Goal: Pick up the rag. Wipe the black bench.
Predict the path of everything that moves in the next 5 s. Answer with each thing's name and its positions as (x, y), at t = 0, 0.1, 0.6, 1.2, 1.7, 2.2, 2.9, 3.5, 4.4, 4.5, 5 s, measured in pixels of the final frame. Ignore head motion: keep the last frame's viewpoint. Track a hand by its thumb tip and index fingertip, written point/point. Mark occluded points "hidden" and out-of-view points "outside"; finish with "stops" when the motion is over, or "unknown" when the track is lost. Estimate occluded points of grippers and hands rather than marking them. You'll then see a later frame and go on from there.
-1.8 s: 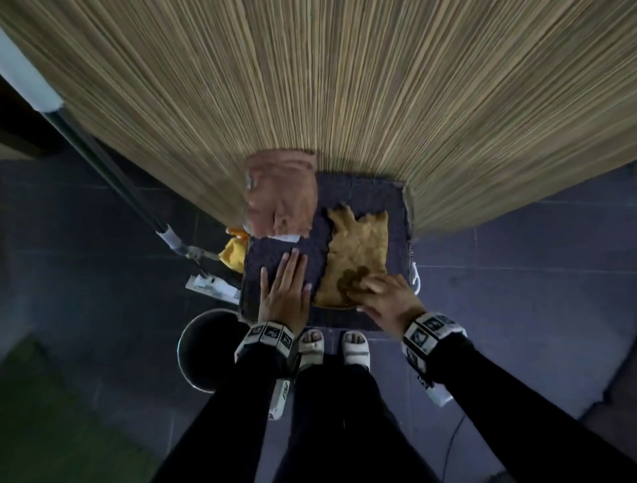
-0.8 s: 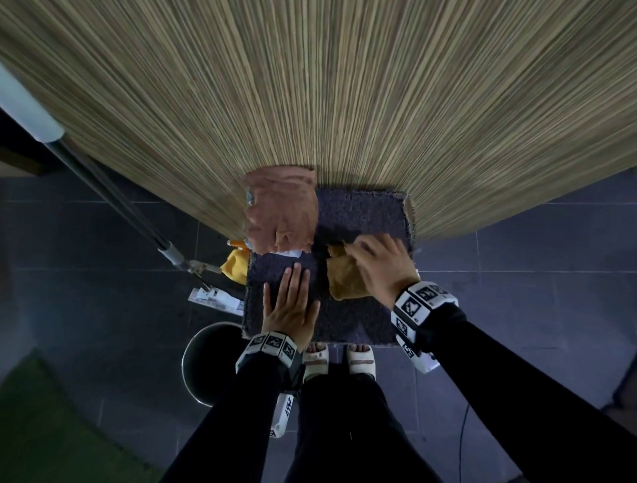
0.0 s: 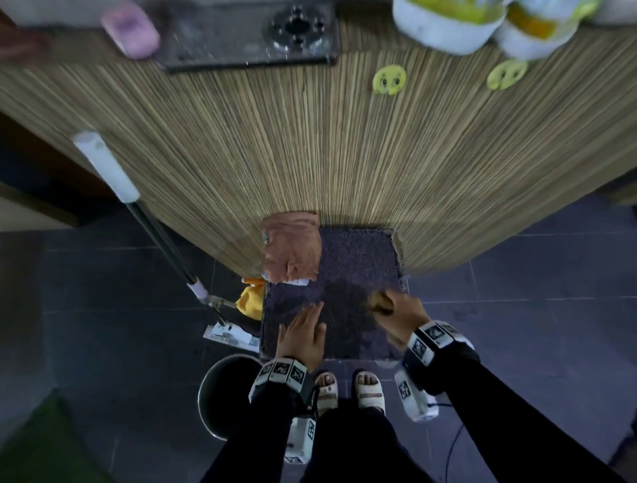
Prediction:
tan rag: (379, 302) (386, 313) (418, 346) (330, 434) outside outside hidden hidden hidden hidden outside
left hand: (321, 322)/(320, 299) (327, 327)/(329, 304) (332, 361)/(339, 342) (274, 475)/(269, 451) outside outside outside unknown
right hand: (372, 314)/(375, 305) (370, 327)/(381, 316) (404, 354)/(394, 330) (323, 445)/(302, 423) outside outside outside unknown

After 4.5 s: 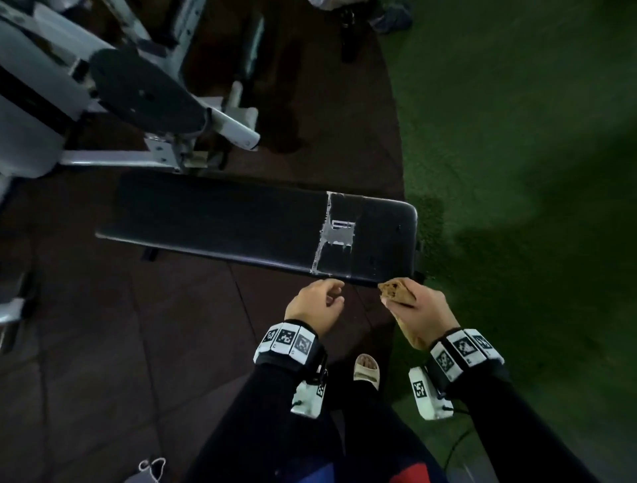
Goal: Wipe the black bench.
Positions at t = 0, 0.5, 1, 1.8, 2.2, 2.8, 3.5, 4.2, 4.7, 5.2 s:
tan rag: (396, 293) (399, 264) (390, 258) (382, 269) (374, 252) (390, 248) (354, 277) (369, 281) (415, 274) (415, 266)
left hand: (341, 297)/(344, 284) (340, 262)/(343, 254) (338, 258)/(339, 243) stops
right hand: (385, 301)/(386, 292) (389, 264)/(400, 259) (387, 268)/(391, 254) (378, 281)/(379, 266) (363, 259)/(363, 245) (384, 254)/(386, 240) (355, 285)/(346, 275) (374, 287)/(363, 278) (417, 271)/(422, 261) (411, 267)/(420, 254)

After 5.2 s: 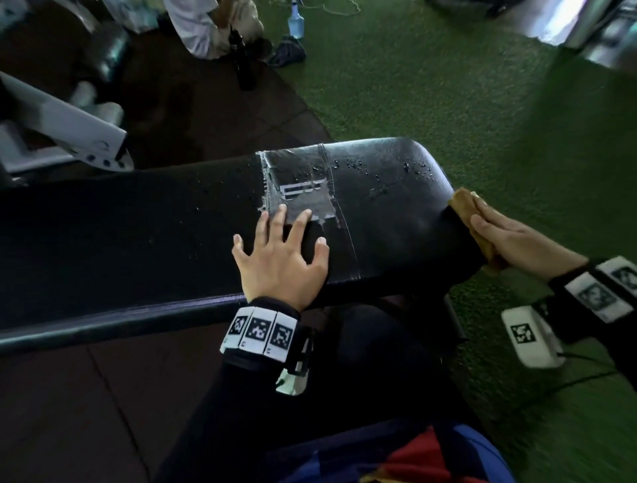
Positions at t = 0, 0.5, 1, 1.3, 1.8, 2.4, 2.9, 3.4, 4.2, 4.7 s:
tan rag: (472, 219) (456, 186) (415, 146) (386, 181) (384, 142) (347, 154) (358, 176) (356, 137) (276, 153) (244, 167)
left hand: (321, 240)/(309, 210) (321, 238)/(308, 210) (321, 238)/(306, 211) (321, 237)/(306, 209) (320, 237)/(307, 210) (319, 238)/(307, 209) (319, 238)/(306, 211) (233, 248)/(210, 219) stops
right hand: (469, 219)/(467, 198) (449, 183)/(436, 175) (420, 153)/(414, 140) (408, 201)/(375, 181) (400, 154)/(385, 139) (365, 166)/(344, 148) (373, 195)/(348, 177) (359, 140)/(362, 147) (274, 155)/(258, 148) (250, 173)/(247, 162)

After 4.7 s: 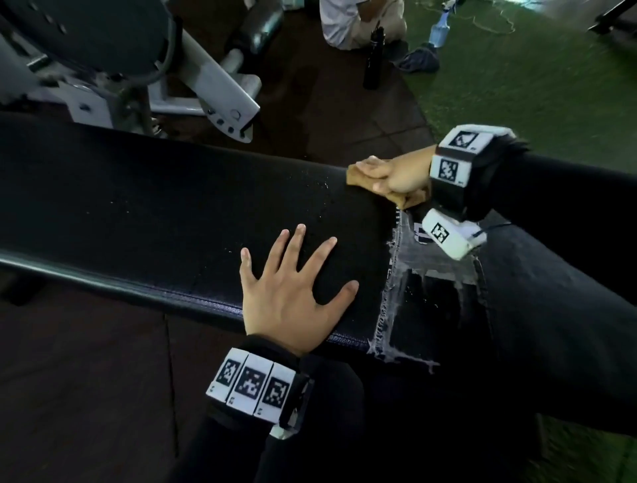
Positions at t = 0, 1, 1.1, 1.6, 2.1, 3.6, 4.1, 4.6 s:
tan rag: (375, 185) (368, 219) (401, 224) (375, 181) (452, 287) (345, 324) (339, 292) (349, 307)
left hand: (356, 279)/(332, 235) (352, 277)/(327, 234) (353, 277)/(328, 232) (352, 278)/(327, 234) (342, 285)/(324, 240) (278, 266)/(273, 232) (271, 262)/(268, 233) (389, 308)/(316, 267)
right hand: (382, 195)/(378, 180) (390, 244)/(357, 216) (424, 251)/(388, 221) (387, 197)/(374, 171) (453, 326)/(435, 274) (357, 360)/(324, 325) (344, 315)/(317, 279) (409, 309)/(404, 274)

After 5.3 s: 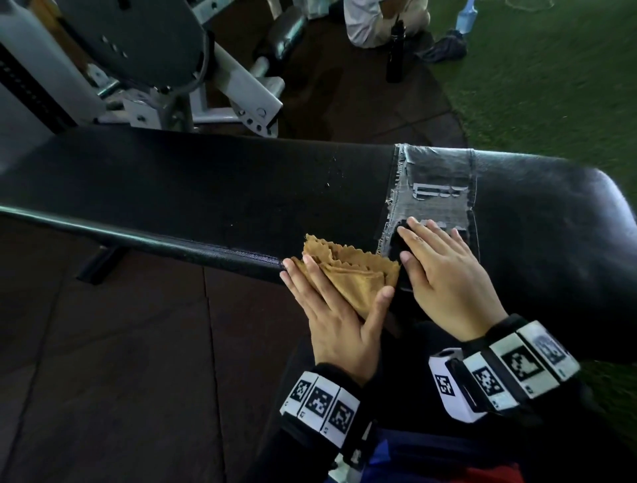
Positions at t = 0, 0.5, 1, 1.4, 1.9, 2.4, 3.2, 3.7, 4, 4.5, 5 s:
tan rag: (348, 273) (243, 258) (196, 243) (256, 200) (220, 229) (327, 223) (342, 216) (318, 222) (319, 218) (295, 154) (281, 194)
left hand: (390, 287)/(309, 258) (279, 248)/(211, 265) (228, 234)/(165, 241) (280, 200)/(256, 180) (233, 236)/(220, 212) (347, 233)/(328, 203) (363, 225)/(338, 193) (235, 209)/(231, 189) stops
right hand: (406, 253)/(402, 226) (407, 254)/(402, 228) (389, 238)/(396, 218) (387, 242)/(397, 221) (390, 242)/(397, 222) (391, 242)/(396, 221) (388, 243)/(394, 221) (321, 227)/(326, 197) (327, 247)/(312, 210) (308, 165)/(299, 146) (293, 211)/(271, 191)

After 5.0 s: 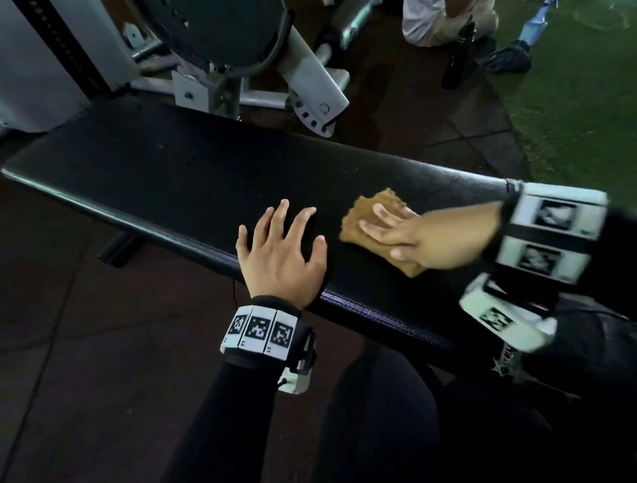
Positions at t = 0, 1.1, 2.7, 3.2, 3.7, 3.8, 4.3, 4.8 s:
tan rag: (376, 224) (439, 169) (338, 155) (368, 150) (253, 139) (260, 161) (285, 129) (319, 148)
left hand: (319, 237)/(312, 208) (257, 205)/(236, 183) (284, 205)/(225, 178) (287, 209)/(224, 178) (283, 211)/(223, 179) (284, 209)/(222, 177) (285, 216)/(222, 176) (286, 218)/(220, 177)
right hand: (391, 249)/(361, 218) (452, 186)/(456, 165) (349, 161)/(339, 149) (387, 158)/(374, 166) (263, 166)/(244, 146) (279, 191)/(255, 171) (294, 148)/(279, 131) (341, 174)/(312, 148)

